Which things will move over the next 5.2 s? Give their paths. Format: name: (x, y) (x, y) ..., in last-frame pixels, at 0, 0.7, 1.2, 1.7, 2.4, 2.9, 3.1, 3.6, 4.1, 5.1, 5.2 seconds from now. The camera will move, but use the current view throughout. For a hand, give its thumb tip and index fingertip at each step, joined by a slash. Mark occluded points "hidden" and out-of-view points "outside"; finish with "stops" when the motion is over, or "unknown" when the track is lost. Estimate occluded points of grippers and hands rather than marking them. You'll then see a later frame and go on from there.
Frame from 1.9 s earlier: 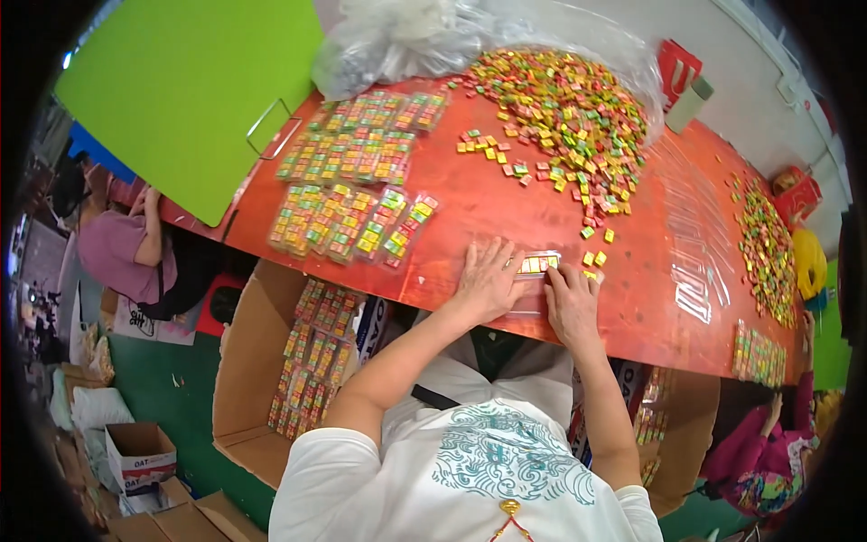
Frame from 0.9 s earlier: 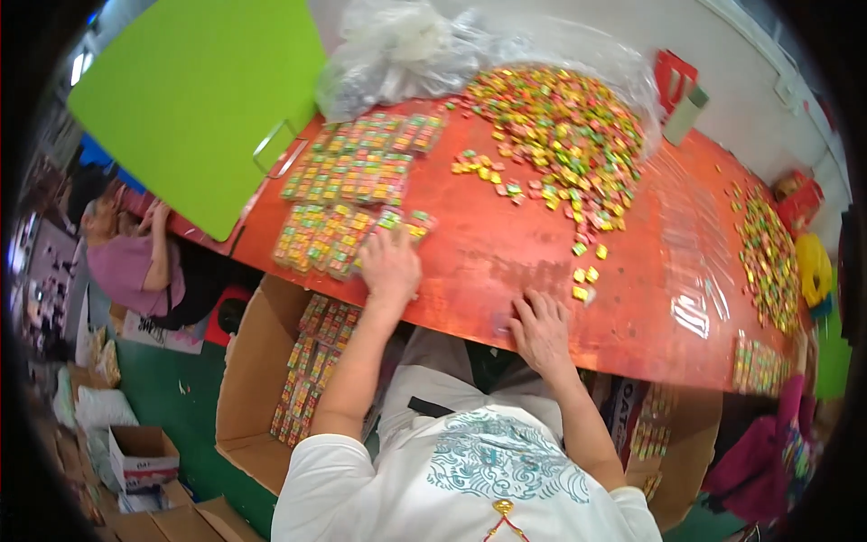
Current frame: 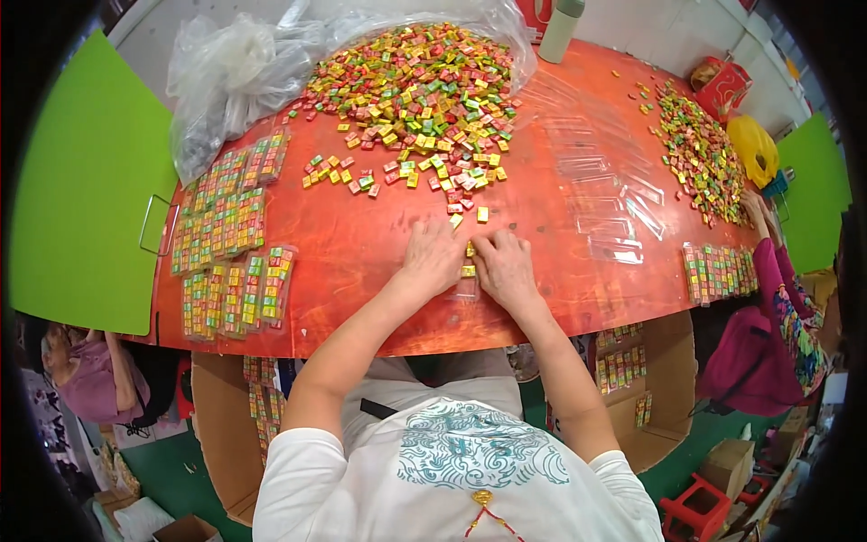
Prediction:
yellow wrapped candy: hidden (414, 245) (395, 243) (395, 243) (395, 243) (395, 243) (395, 243) (395, 243) hidden hidden hidden
yellow wrapped candy: (469, 271) (469, 271) (469, 271) (469, 271) (469, 271) (469, 271) (469, 271) (413, 240) hidden hidden hidden
yellow wrapped candy: hidden hidden (407, 211) (403, 227) (402, 236) (405, 237) (405, 237) hidden hidden hidden hidden
green wrapped candy: (354, 187) (354, 187) (354, 187) (354, 187) (354, 187) (363, 207) (368, 215) (378, 235) (411, 233) (432, 241) (423, 241)
left hand: (459, 251)/(464, 225) (420, 229)/(419, 210) (405, 236)/(409, 222) (391, 245)/(392, 220) (392, 243)/(386, 225) (371, 187)/(371, 175) (372, 190)/(369, 182) (383, 239)/(373, 232) (413, 233)/(401, 222) (426, 250)/(427, 227) (418, 251)/(418, 228)
right hand: (478, 255)/(477, 240) (457, 221)/(456, 202) (456, 241)/(454, 230) (454, 243)/(459, 233) (415, 270)/(411, 248) unknown

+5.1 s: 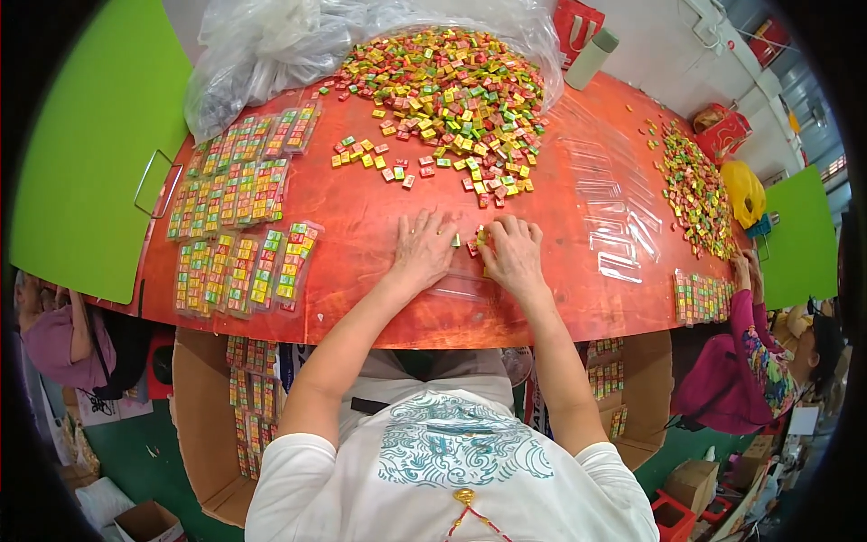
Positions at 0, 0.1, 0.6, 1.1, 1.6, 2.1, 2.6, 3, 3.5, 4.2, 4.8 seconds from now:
clear plastic candy tray: (459, 286) (459, 286) (459, 286) (459, 286) (459, 286) (459, 286) (459, 286) (463, 291) (464, 285) (484, 283) (452, 289)
green wrapped candy: (457, 240) (448, 240) (440, 242) (438, 240) (437, 238) (442, 241) (457, 264) (460, 281) hidden hidden hidden
red wrapped candy: (473, 248) (473, 248) (475, 245) (463, 239) (461, 237) (467, 253) (474, 271) (479, 285) hidden hidden hidden
left hand: (449, 248)/(452, 226) (441, 248)/(445, 226) (441, 252)/(445, 220) (438, 251)/(443, 214) (420, 254)/(424, 222) (434, 248)/(435, 229) (440, 268)/(448, 254) (443, 292)/(455, 268) (408, 264)/(410, 243) (481, 291)/(481, 269) (465, 298)/(469, 261)
right hand: (483, 244)/(490, 230) (479, 244)/(485, 230) (477, 255)/(483, 240) (473, 242)/(480, 232) (475, 236)/(483, 234) (454, 249)/(453, 229) (467, 275)/(468, 258) (479, 297)/(482, 272) (481, 284)/(478, 270) (501, 292)/(500, 282) (486, 301)/(483, 287)

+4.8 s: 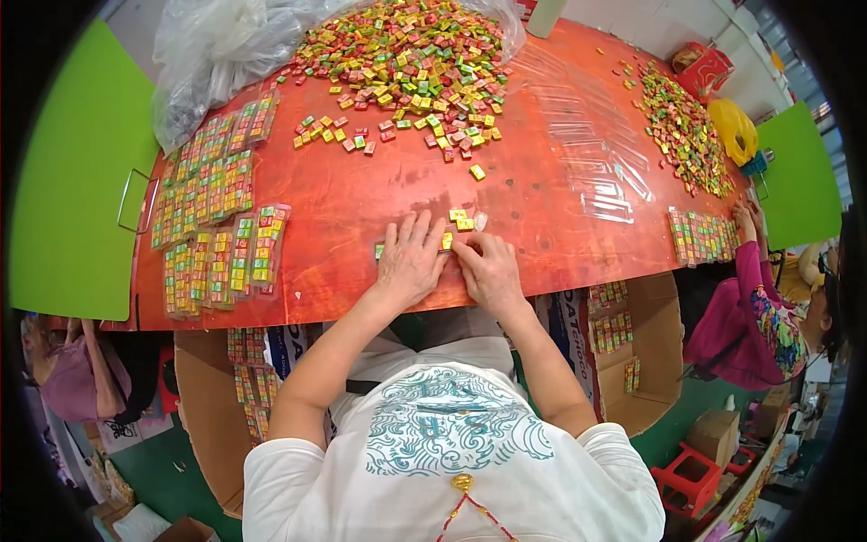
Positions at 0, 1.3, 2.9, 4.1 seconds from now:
clear plastic candy tray: (420, 247) (396, 247) (415, 242) (414, 243)
left hand: (443, 257)/(442, 219) (381, 267)/(378, 238) (397, 243)/(394, 213) (425, 259)/(426, 231)
right hand: (465, 257)/(459, 243) (414, 254)/(403, 237) (424, 252)/(428, 233) (470, 230)/(469, 213)

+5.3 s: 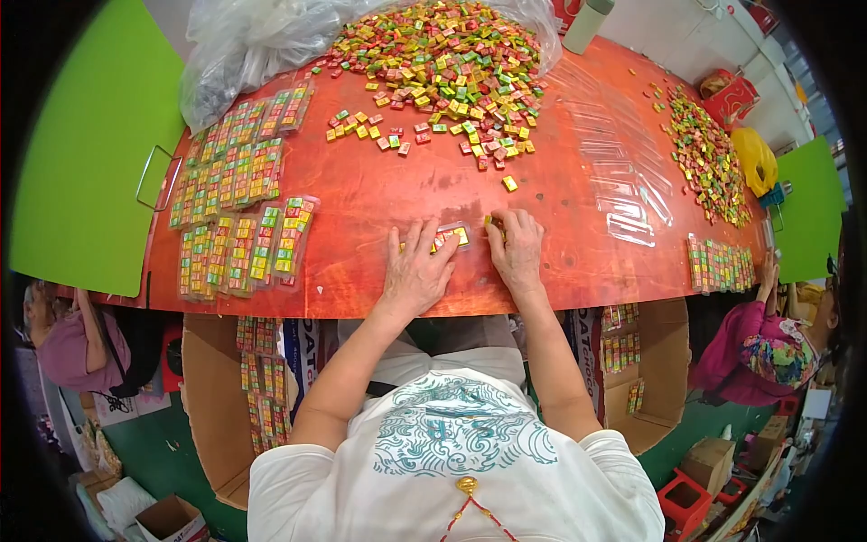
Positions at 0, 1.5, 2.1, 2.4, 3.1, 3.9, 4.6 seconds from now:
clear plastic candy tray: (438, 241) (431, 246) (443, 243) (442, 241) (356, 238) (276, 163) (294, 155)
left hand: (447, 264)/(452, 237) (401, 261)/(399, 240) (414, 260)/(415, 231) (415, 258)/(414, 225) (386, 244)/(386, 213) (307, 168)/(299, 158) (315, 162)/(300, 148)
right hand: (490, 225)/(495, 216) (494, 225)/(497, 213) (499, 220)/(503, 210) (518, 208)/(515, 202) (514, 215)/(513, 209) (501, 221)/(502, 214) (499, 224)/(500, 223)

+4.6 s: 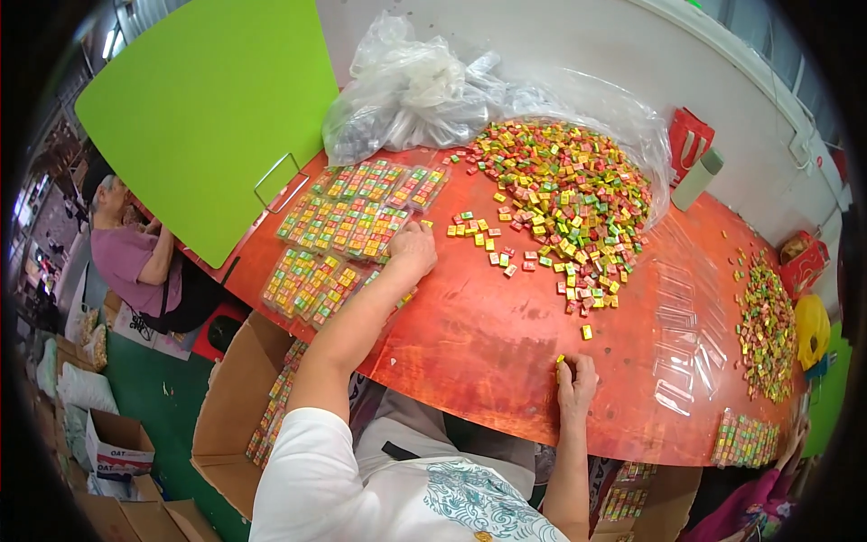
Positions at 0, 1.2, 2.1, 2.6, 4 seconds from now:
handful of wrapped candies: (482, 238) (556, 320) (529, 361) (523, 356) (539, 365)
left hand: (427, 245)/(418, 225) (533, 296)/(541, 276) (492, 363)/(508, 335) (494, 339)/(495, 327) (494, 357)/(497, 333)
right hand: (564, 362)/(566, 361) (551, 358)/(558, 342) (529, 381)/(540, 372) (524, 367)/(537, 355) (552, 382)/(558, 370)

